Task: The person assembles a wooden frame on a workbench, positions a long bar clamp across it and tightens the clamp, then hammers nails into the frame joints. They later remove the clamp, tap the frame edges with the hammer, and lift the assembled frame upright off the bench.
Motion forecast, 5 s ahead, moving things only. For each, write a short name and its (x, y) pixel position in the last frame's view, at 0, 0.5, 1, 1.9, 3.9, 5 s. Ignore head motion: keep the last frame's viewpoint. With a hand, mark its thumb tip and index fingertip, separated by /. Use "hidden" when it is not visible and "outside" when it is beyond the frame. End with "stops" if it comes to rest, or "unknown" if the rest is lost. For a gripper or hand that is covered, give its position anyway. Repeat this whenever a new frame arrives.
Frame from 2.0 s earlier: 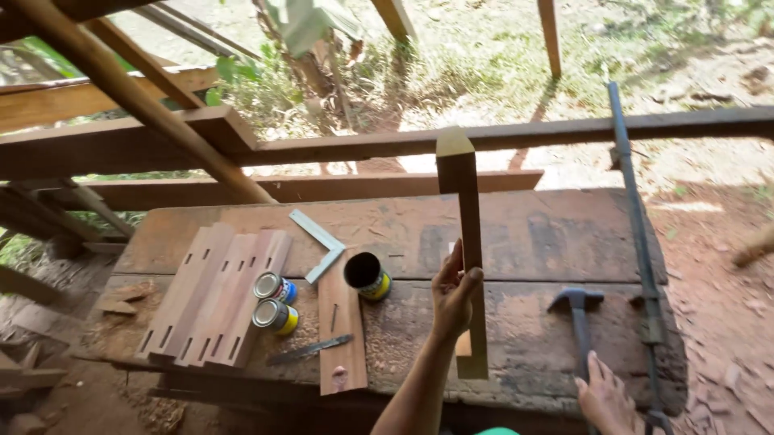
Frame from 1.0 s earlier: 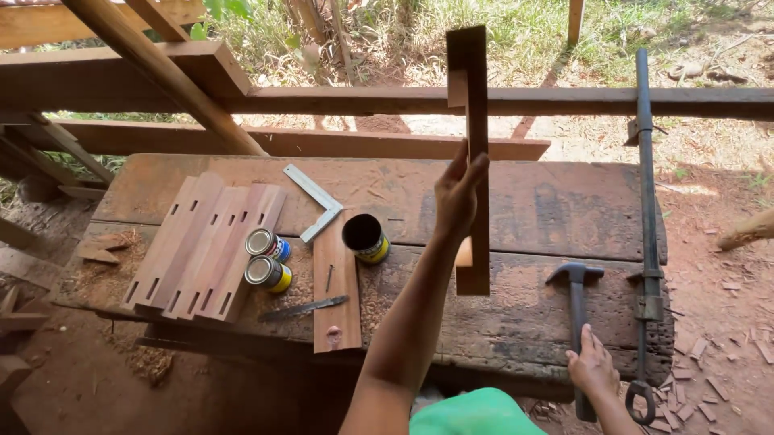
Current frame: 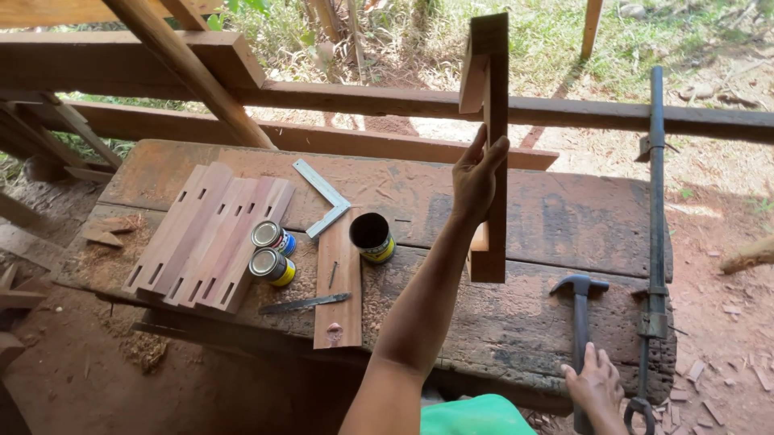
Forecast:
U-shaped wooden frame: (492, 139) (479, 183) (524, 228) (453, 293) (531, 219) (535, 198)
left hand: (503, 142)/(489, 122) (491, 191)/(465, 165) (454, 202)/(480, 204) (429, 231)/(453, 235) (522, 297)/(493, 247) (526, 291)/(491, 243)
right hand: (566, 365)/(595, 340) (519, 293)/(534, 261) (498, 295)/(519, 266) (477, 360)/(488, 312) (580, 204)/(554, 196) unknown

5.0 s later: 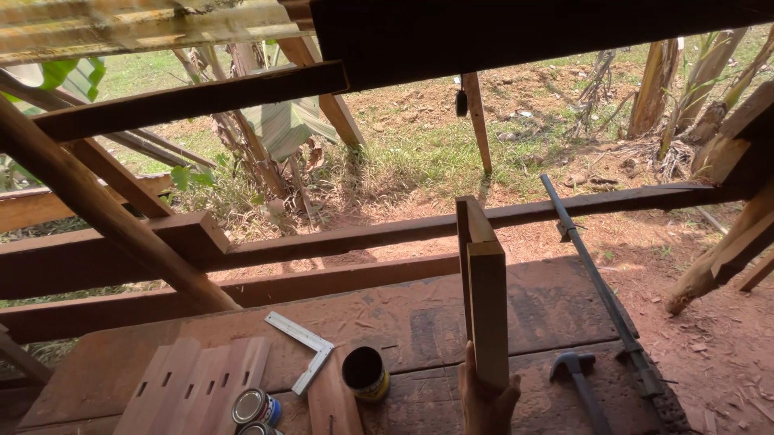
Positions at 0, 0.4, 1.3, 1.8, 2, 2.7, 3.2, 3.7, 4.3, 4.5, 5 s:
U-shaped wooden frame: (486, 290) (480, 294) (452, 316) (498, 373) (496, 372) (493, 372) (492, 373) (490, 374) (491, 370) (489, 371) (494, 375)
claw hammer: (589, 399) (589, 399) (630, 424) (643, 432) (628, 407) (584, 364) (583, 362) (586, 368) (592, 372) (526, 356) (491, 363)
left hand: (514, 381)/(465, 343) (508, 383)/(463, 344) (407, 379)/(399, 373) (447, 409)/(436, 419) (445, 402)/(434, 415) (446, 401)/(430, 418) (446, 400)/(433, 417) (443, 401)/(430, 418) (444, 406)/(433, 409) stops

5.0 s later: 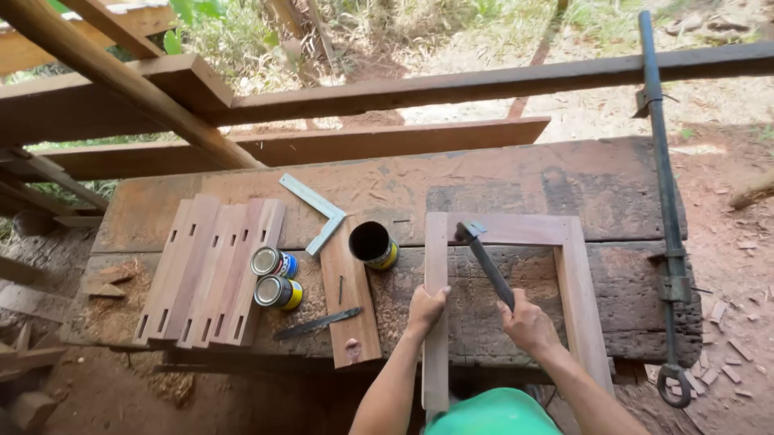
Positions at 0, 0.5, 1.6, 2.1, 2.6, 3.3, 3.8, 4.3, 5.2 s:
U-shaped wooden frame: (505, 263) (522, 262) (617, 287) (618, 290) (580, 295) (541, 225) (617, 202) (591, 217) (637, 235)
claw hammer: (496, 278) (649, 295) (651, 287) stops
left hand: (447, 284)/(436, 284) (461, 290)/(449, 282) (631, 302)/(586, 243) (633, 303)/(588, 241) (591, 270)/(564, 228) (483, 306)/(474, 257) (644, 325)/(586, 233) (649, 312)/(577, 228) (691, 325)/(600, 238)
right hand: (503, 298)/(514, 291) (628, 320)/(645, 310) unknown

